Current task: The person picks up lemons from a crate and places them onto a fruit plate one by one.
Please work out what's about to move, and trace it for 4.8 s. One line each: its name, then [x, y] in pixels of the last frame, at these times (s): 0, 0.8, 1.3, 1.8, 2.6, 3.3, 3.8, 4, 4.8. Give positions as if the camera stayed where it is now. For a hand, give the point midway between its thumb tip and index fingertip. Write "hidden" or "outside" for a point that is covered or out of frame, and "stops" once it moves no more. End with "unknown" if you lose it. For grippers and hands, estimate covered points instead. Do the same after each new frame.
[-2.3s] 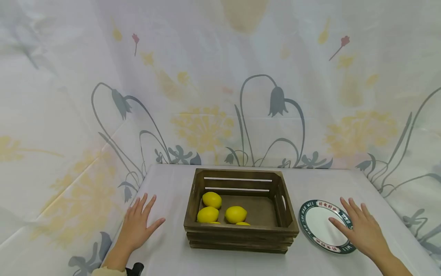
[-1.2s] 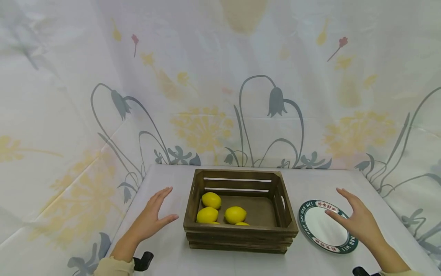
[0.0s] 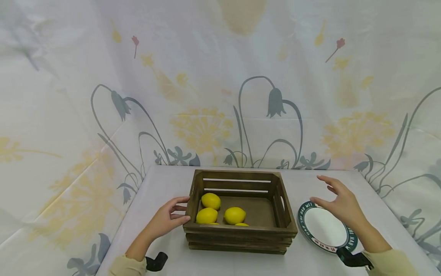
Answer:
right hand: [315, 188] [298, 176] [287, 171] [273, 169] [253, 168] [237, 180] [234, 193] [233, 198] [235, 213]

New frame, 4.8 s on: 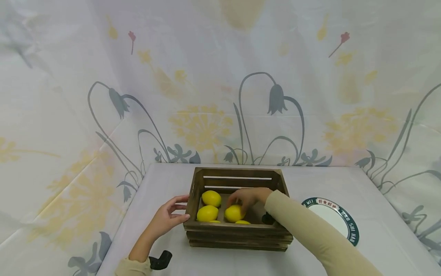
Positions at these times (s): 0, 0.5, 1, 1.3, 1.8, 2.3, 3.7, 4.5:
yellow lemon: [235, 213] [235, 214] [233, 208] [230, 200] [231, 187] [239, 176] [270, 173] [290, 181]
right hand: [236, 211] [234, 214] [233, 207] [230, 198] [231, 185] [240, 175] [271, 172] [291, 179]

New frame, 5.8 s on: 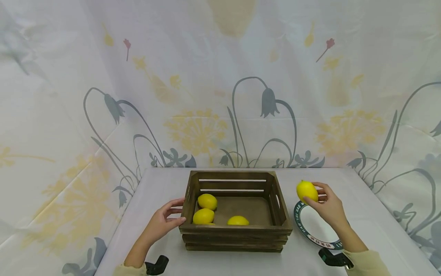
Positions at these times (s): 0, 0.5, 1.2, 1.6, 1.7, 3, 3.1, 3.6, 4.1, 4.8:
yellow lemon: [307, 192] [310, 199] [308, 208] stops
right hand: [309, 189] [312, 196] [308, 205] [307, 208] [307, 207] [312, 192] [311, 189] [307, 178] [301, 172] [285, 164]

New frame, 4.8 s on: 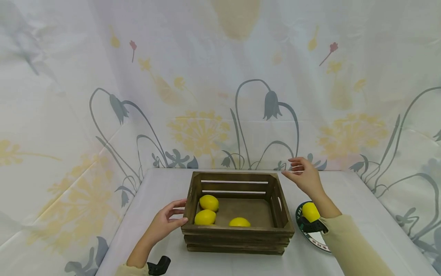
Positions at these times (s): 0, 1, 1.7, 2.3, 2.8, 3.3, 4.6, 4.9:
yellow lemon: [240, 224] [240, 224] [240, 224] [240, 224] [238, 223] [238, 213] [230, 179] [236, 173]
right hand: [287, 166] [262, 166] [243, 181] [234, 204] [238, 222] [238, 212] [232, 178] [238, 171]

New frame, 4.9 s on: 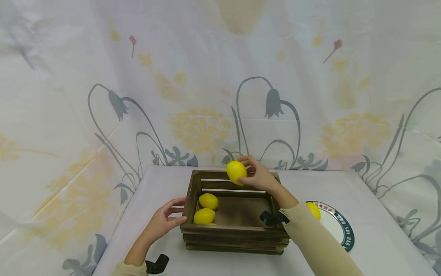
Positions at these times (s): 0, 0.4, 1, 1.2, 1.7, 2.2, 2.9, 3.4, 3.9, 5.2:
yellow lemon: [236, 172] [243, 168] [264, 168] [271, 170] [287, 177] [302, 184] [322, 196] [327, 204] [330, 211] [330, 215]
right hand: [239, 170] [246, 166] [266, 165] [274, 168] [289, 174] [304, 180] [324, 190] [328, 198] [330, 205] [336, 205]

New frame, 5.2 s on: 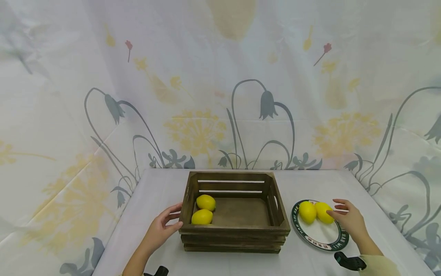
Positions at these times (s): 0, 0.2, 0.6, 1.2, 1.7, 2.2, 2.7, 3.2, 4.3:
right hand: [331, 203] [332, 199] [327, 192] [319, 183] [311, 174] [301, 169] [292, 164] [284, 161] [259, 163]

